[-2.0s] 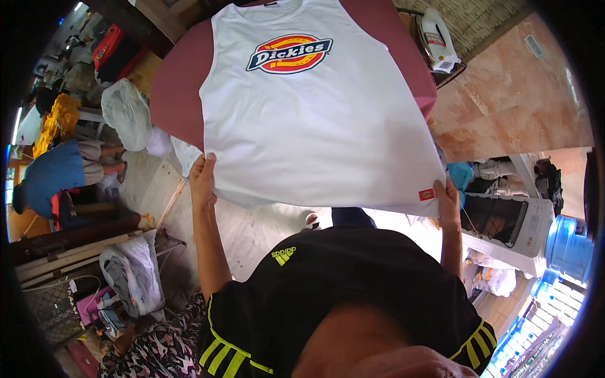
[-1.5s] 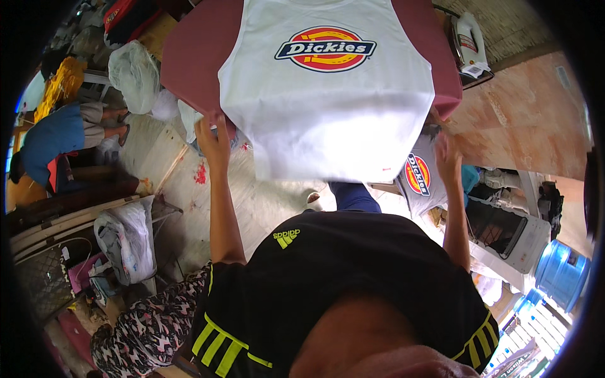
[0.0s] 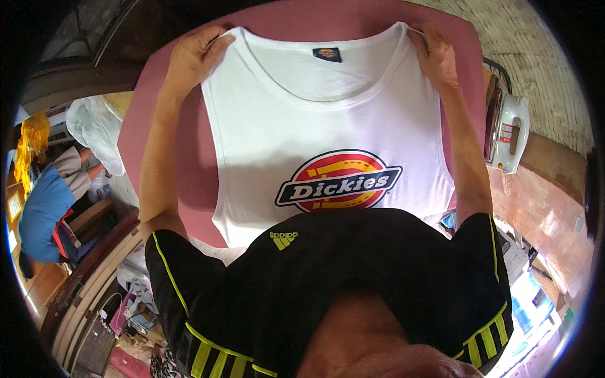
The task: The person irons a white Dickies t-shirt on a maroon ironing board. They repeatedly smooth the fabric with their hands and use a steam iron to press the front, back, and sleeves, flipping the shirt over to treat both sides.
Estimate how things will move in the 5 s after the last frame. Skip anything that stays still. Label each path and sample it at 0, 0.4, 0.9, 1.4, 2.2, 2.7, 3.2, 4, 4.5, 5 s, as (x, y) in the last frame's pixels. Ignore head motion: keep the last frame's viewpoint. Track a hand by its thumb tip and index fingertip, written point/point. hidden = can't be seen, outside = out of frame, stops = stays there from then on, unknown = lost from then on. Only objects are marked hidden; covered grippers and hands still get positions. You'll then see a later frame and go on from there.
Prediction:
white clothes iron: (509, 134) (509, 134) (509, 134) (509, 134) (501, 126) (462, 194) (423, 179) (425, 71) (430, 73) (435, 122)
left hand: (230, 41)/(226, 38) (215, 48)/(211, 37) (219, 213)/(196, 200) (371, 188)/(359, 163) (423, 207)/(436, 184) (380, 160)/(379, 133) (379, 172)/(379, 144) (386, 10)/(381, 10) (375, 7)/(373, 10) (391, 20)/(380, 16)
right hand: (411, 32)/(414, 26) (239, 131)/(224, 116) (228, 99)/(215, 62) (420, 151)/(421, 138) (515, 111)/(513, 108) (476, 192)/(485, 173) (434, 179)/(447, 173) (436, 43)/(452, 37) (431, 33)/(442, 33) (451, 108)/(459, 101)

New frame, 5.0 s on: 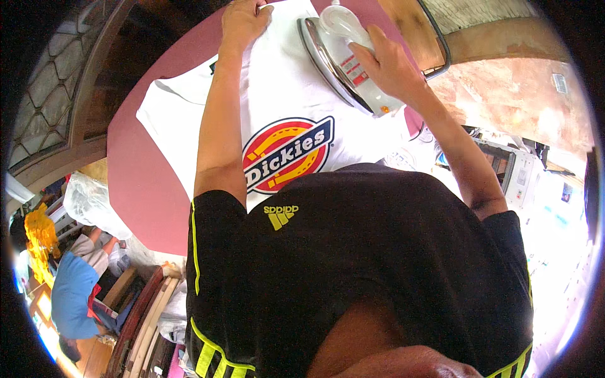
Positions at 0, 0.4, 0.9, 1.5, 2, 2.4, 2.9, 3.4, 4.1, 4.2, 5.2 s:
white clothes iron: (348, 64) (327, 31) (333, 41) (327, 32) (292, 104) (284, 111) (238, 121) (196, 133) (167, 123) stops
left hand: (270, 6)/(261, 7) (266, 7)/(261, 8) (257, 6)/(260, 8) (217, 78)/(189, 68) (200, 110)/(168, 107) (197, 111)/(170, 104) (171, 107)/(157, 94) (157, 103)/(154, 85) (145, 104)/(141, 101) (146, 103)/(141, 99) (144, 105)/(142, 105)
right hand: (350, 43)/(359, 34) outside (330, 15)/outside (288, 5)/outside (286, 73)/(282, 54) (282, 83)/(286, 62) (233, 100)/(232, 75) (205, 102)/(211, 76) (136, 89)/(157, 70) (134, 87)/(155, 67) (142, 85)/(162, 65)

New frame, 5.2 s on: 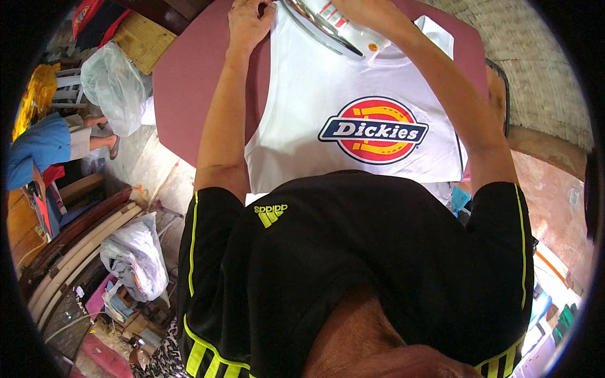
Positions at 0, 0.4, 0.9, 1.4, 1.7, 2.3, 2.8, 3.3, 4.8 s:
white clothes iron: (331, 24) (349, 33) (319, 24) (308, 68) (288, 114) (268, 184) (396, 48) (377, 70) (367, 57)
left hand: (270, 5)/(267, 3) (266, 4)/(267, 2) (243, 89)/(227, 93) (240, 141)/(236, 147) (248, 171)/(242, 171) (245, 222)/(241, 217) (461, 166)/(463, 142) (299, 127)/(261, 118) (299, 130)/(263, 120)
right hand: outside (343, 1)/(351, 4) outside (314, 55)/(305, 41) (283, 104)/(277, 84) (261, 185)/(249, 164) (374, 13)/(374, 2) (375, 55)/(373, 38) (359, 42)/(360, 27)

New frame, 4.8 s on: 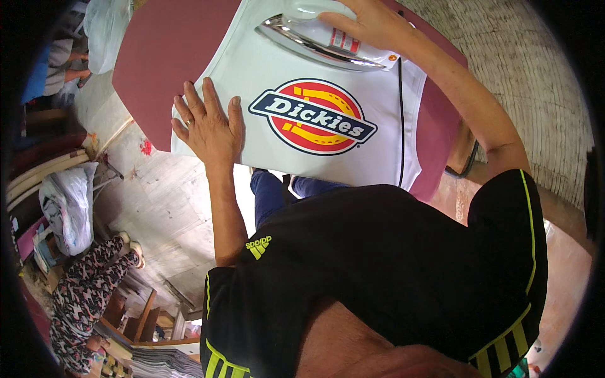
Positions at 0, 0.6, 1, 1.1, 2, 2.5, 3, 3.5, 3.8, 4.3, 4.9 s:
white clothes iron: (329, 38) (424, 101) (400, 82) (407, 93) (406, 115) (419, 79) (428, 79) (293, 18) (286, 3) (399, 42) (383, 39)
left hand: (238, 99)/(207, 81) (298, 29)/(283, 0) (298, 21)/outside (299, 22)/outside (333, 164)/(350, 129) (335, 168)/(354, 137) (336, 169)/(350, 142) (310, 150)/(321, 123) (309, 151)/(319, 122) (307, 149)/(320, 120) (298, 153)/(314, 123)
right hand: (324, 19)/(332, 10) (439, 91)/(444, 87) (410, 74)/(415, 67) (416, 87)/(421, 78) (416, 115)/(423, 96) (437, 61)/(443, 65) (444, 52)/(443, 60) outside outside (413, 16)/(412, 23) (384, 14)/(387, 19)

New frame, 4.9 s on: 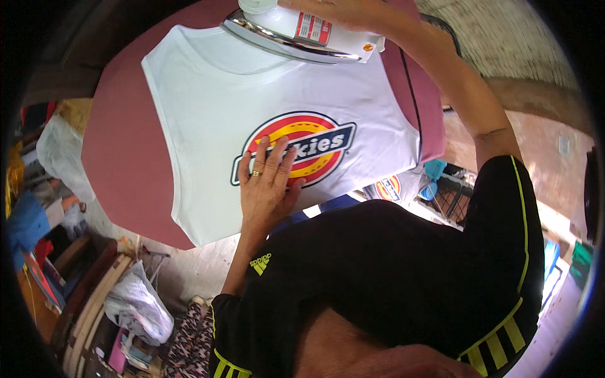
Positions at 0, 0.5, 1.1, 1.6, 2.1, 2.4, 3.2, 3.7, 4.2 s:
white Dickies tank top: (297, 158) (297, 158) (297, 158) (287, 150) (296, 164) (351, 256) (418, 218) (397, 185) (381, 188)
white clothes iron: (304, 30) (474, 94) (448, 73) (462, 97) stops
left hand: (297, 182)/(293, 151) (292, 172)/(285, 146) (274, 169)/(267, 149) (190, 216)/(172, 210) (177, 226)/(178, 226) (166, 266)/(160, 258) (416, 151)/(418, 146) (353, 140)/(351, 138) (329, 148)/(328, 145)
right hand: (285, 6)/(294, 3) (485, 64)/(478, 69) (463, 50)/(458, 56) (422, 138)/(427, 133) (414, 153)/(420, 151) (439, 223)/(444, 220) (457, 242)/(458, 238) (408, 230)/(409, 228) (397, 233)/(397, 232)

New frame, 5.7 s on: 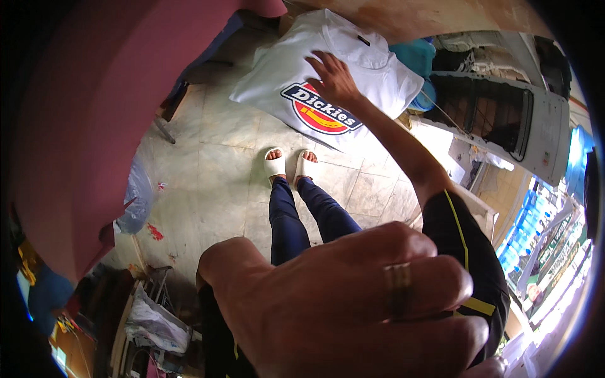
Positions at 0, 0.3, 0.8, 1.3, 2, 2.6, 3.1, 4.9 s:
white Dickies tank top: (112, 194) (112, 194) (112, 194) (112, 194) (112, 194) (138, 159) (137, 162) (64, 124)
left hand: (458, 348)/(480, 345) (336, 280)/(359, 272) (288, 179)/(285, 169) (240, 219)/(237, 215) (128, 223)/(131, 220) (113, 204)/(112, 206) (107, 207)/(109, 208) unknown
right hand: (308, 79)/(307, 59) (281, 45)/(292, 34) (325, 114)/(324, 90) (281, 164)/(265, 158) (59, 217)/(48, 185) (63, 220)/(44, 179) (61, 228)/(44, 182) unknown

